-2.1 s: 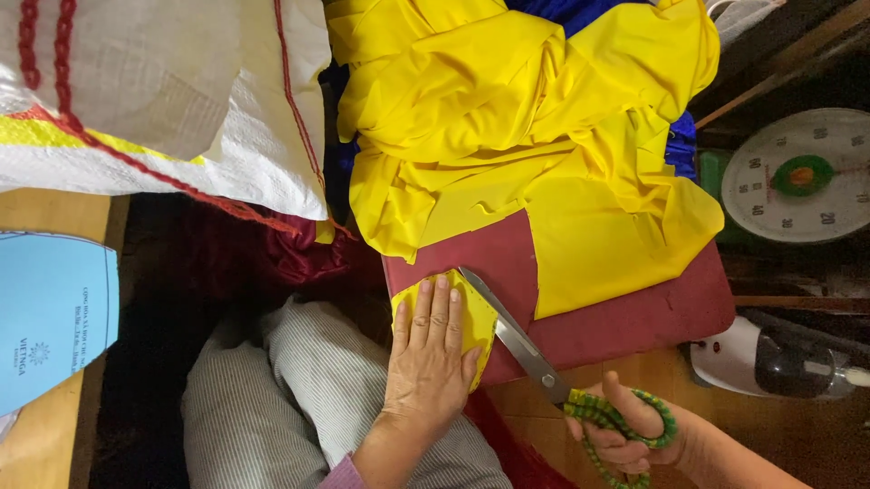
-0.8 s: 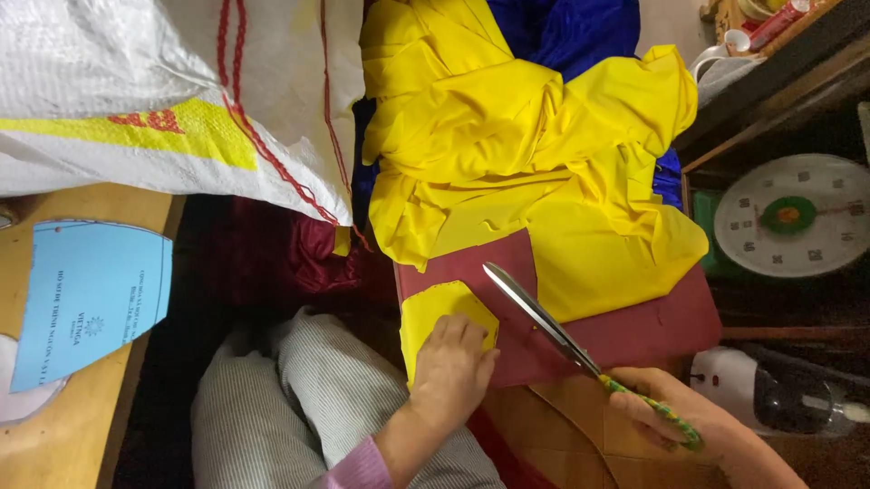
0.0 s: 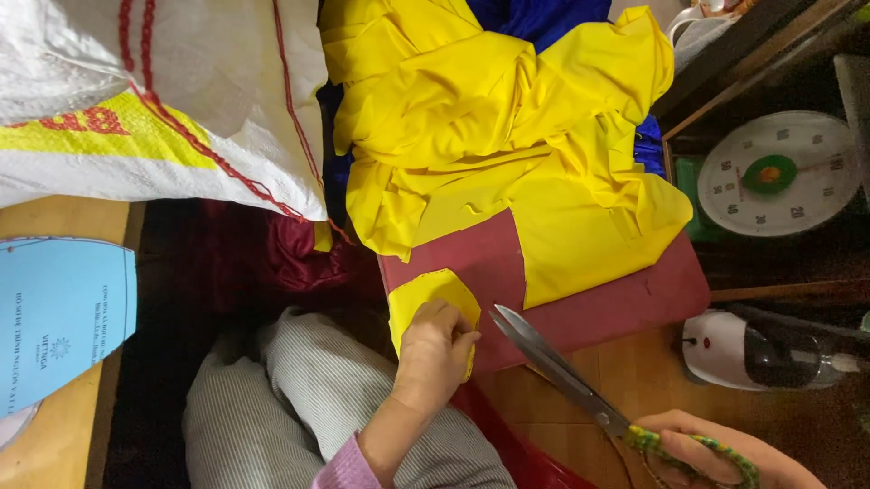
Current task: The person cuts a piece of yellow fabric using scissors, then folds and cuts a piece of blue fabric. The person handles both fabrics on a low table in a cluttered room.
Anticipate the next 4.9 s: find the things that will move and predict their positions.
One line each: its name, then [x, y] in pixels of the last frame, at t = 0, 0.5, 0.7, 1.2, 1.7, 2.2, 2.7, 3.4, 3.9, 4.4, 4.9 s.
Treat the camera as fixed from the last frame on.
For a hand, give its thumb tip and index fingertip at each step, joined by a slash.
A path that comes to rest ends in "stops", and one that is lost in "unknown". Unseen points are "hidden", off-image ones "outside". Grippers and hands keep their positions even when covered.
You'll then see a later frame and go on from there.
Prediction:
large scissors with green-wrapped handles: [602, 417] [601, 420] [597, 416] [585, 415] [582, 414] [561, 386] [534, 361] [531, 359] [544, 344] [539, 229] [522, 204]
small cut piece of yellow fabric: [435, 318] [436, 316] [435, 314] [433, 317] [438, 324] [439, 323] [433, 320] [433, 319] [431, 314] [431, 333] [435, 340]
left hand: [476, 335]/[464, 338] [476, 334]/[466, 339] [475, 333]/[466, 339] [474, 334]/[465, 340] [437, 330]/[427, 337] [444, 332]/[435, 338] [452, 333]/[441, 338] [456, 334]/[448, 337] [480, 338]/[462, 320] [397, 314]/[366, 289] [409, 320]/[392, 315]
right hand: [654, 427]/[625, 436] [667, 434]/[620, 429] [659, 428]/[613, 438] [637, 418]/[604, 446] [633, 415]/[606, 448] [618, 388]/[587, 438] [582, 362]/[558, 418] [582, 357]/[552, 411] [581, 359]/[580, 399] [560, 280]/[580, 246] [546, 249]/[548, 201]

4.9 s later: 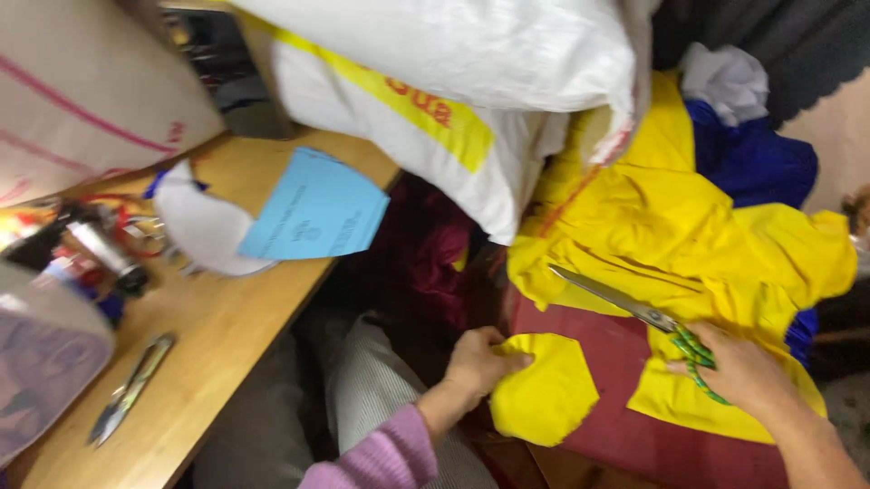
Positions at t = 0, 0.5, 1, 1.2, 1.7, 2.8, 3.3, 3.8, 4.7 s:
large scissors with green-wrapped handles: [658, 319] [611, 389] [611, 389] [611, 389] [611, 389] [611, 389] [611, 389] hidden hidden
small cut piece of yellow fabric: [544, 388] [472, 448] outside outside outside outside outside [781, 356] [682, 467]
rectangular piece of blue satin fabric: hidden outside outside outside outside outside outside [644, 343] [649, 336]
left hand: [532, 359]/[511, 348] [472, 436]/[440, 435] outside outside outside outside outside [582, 249]/[580, 236] [573, 247]/[576, 244]
right hand: [668, 369]/[684, 330] [558, 462]/[511, 329] outside outside outside outside outside [787, 350]/[800, 344] [683, 484]/[689, 484]

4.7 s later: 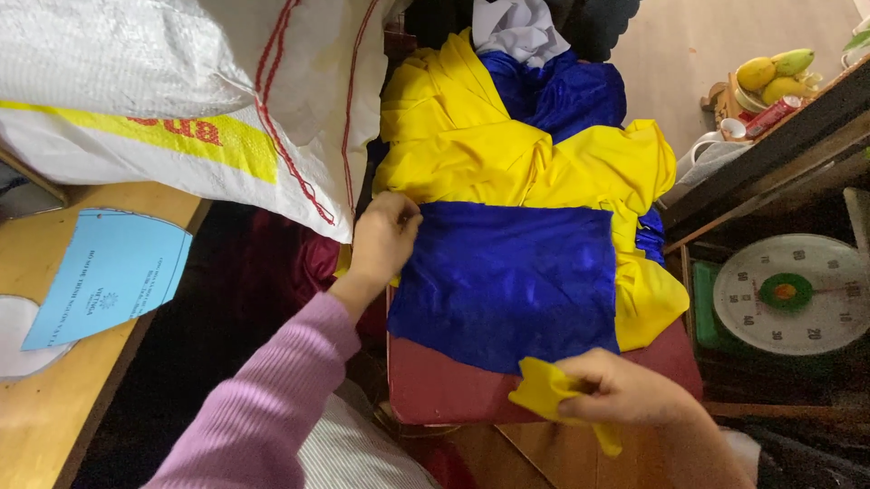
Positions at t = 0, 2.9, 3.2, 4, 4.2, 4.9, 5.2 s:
small cut piece of yellow fabric: [555, 394] [27, 343] outside [9, 350] stops
rectangular piece of blue satin fabric: [506, 283] [480, 305] [480, 305] [489, 311] stops
left hand: [416, 222]/[417, 218] outside outside [415, 390]/[418, 398] [423, 378]/[418, 388] [417, 385]/[417, 374] [418, 377]/[411, 380]

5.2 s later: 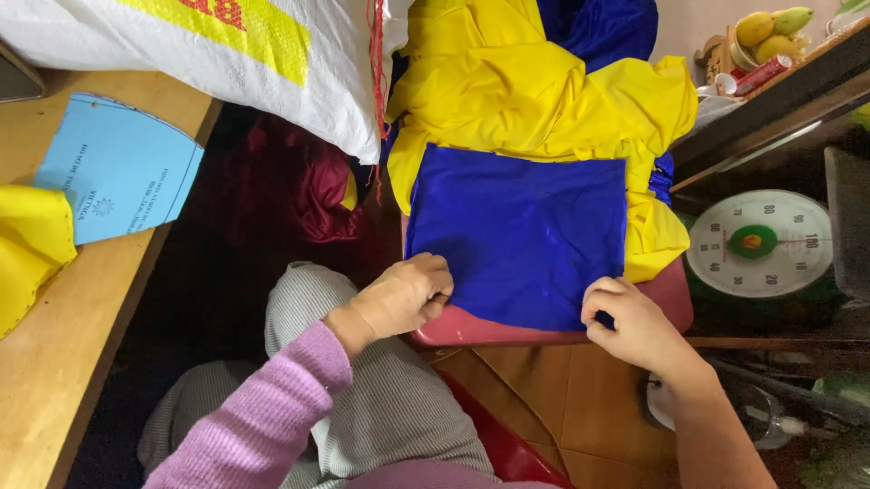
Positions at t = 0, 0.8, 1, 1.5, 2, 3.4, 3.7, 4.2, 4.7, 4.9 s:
rectangular piece of blue satin fabric: [517, 236] [523, 240] [523, 240] [521, 238] [522, 237] [528, 248] [522, 248] [518, 263] [515, 270] [524, 271]
left hand: [443, 300]/[437, 302] [459, 269]/[455, 271] [461, 270]/[453, 271] [433, 174]/[424, 164] [435, 157]/[434, 150] [437, 199]/[444, 189] [433, 225]/[445, 224] [426, 243]/[434, 238] [413, 267]/[420, 262] [465, 275]/[469, 262]
right hand: [593, 324]/[592, 326] outside outside [468, 275]/[473, 244] [458, 279]/[463, 236] [464, 279]/[465, 240] [520, 224]/[520, 205] [544, 222]/[545, 223] [557, 267]/[561, 271] [558, 221]/[562, 212]

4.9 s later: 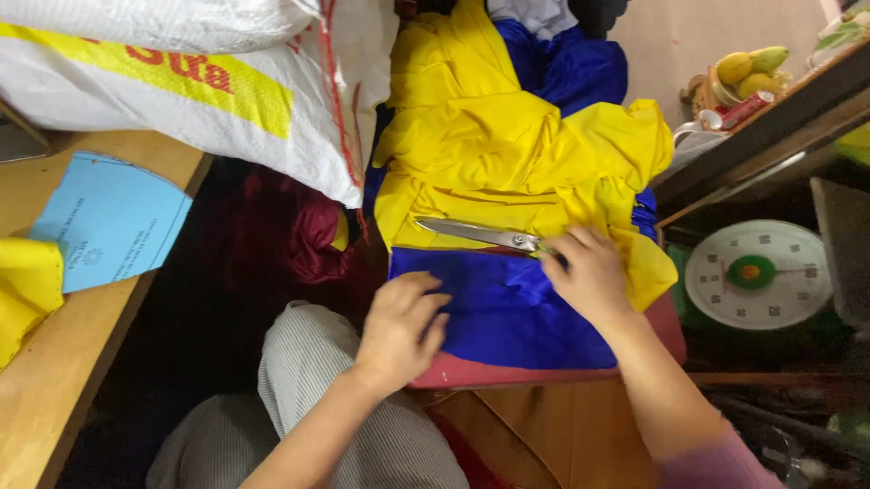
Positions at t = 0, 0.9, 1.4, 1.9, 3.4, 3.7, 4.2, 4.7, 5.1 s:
large scissors with green-wrapped handles: [519, 240] [512, 152] [528, 151] stops
rectangular piece of blue satin fabric: [506, 307] [506, 307] [507, 307] [510, 307] [502, 272] [504, 272] [505, 261] stops
large crumpled yellow fabric: [514, 152] [512, 113] stops
left hand: [444, 311]/[447, 298] [499, 322]/[505, 279] [485, 314]/[482, 283] [431, 314]/[433, 305] [428, 183]/[429, 180] [504, 309]/[507, 278] [506, 320]/[513, 281] [451, 250]/[450, 214] [453, 253]/[452, 217]
right hand: [538, 256]/[541, 247] [516, 161]/[507, 147] [556, 218]/[563, 216] [581, 301]/[575, 274] [550, 255]/[557, 223] [554, 244]/[559, 242] [539, 228]/[539, 213] [539, 279]/[564, 218] [562, 261]/[579, 238]

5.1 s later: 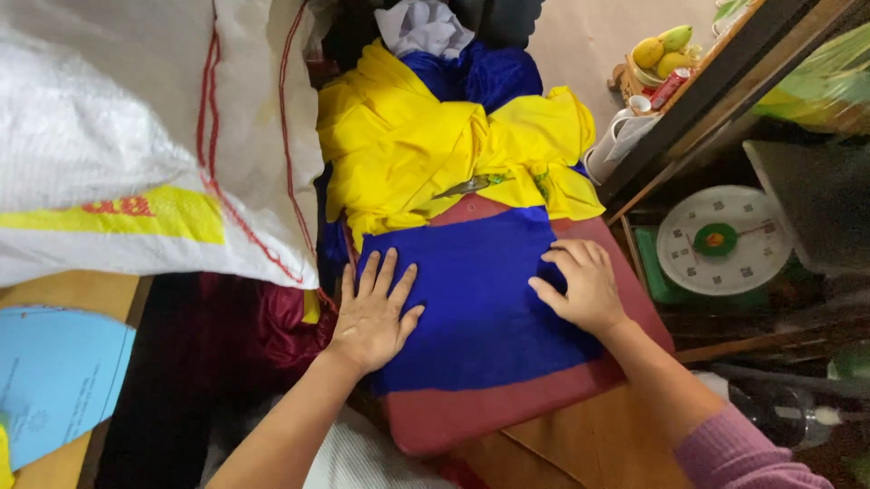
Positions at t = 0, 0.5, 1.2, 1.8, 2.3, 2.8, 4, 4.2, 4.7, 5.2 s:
left hand: [421, 307]/[413, 269] [365, 240]/[358, 236] [366, 248]/[363, 248] [363, 249]/[363, 243] [364, 246]/[362, 242] [365, 246]/[362, 245] [522, 204]/[520, 199] [514, 207]/[515, 199] [514, 205]/[514, 199] [535, 225]/[532, 210]
right hand: [531, 285]/[542, 258] [529, 283]/[540, 258] [530, 279]/[541, 256] [529, 279]/[540, 257] [542, 223]/[547, 205] [546, 218]/[545, 212] [539, 214]/[544, 214] [540, 216]/[543, 215] stops

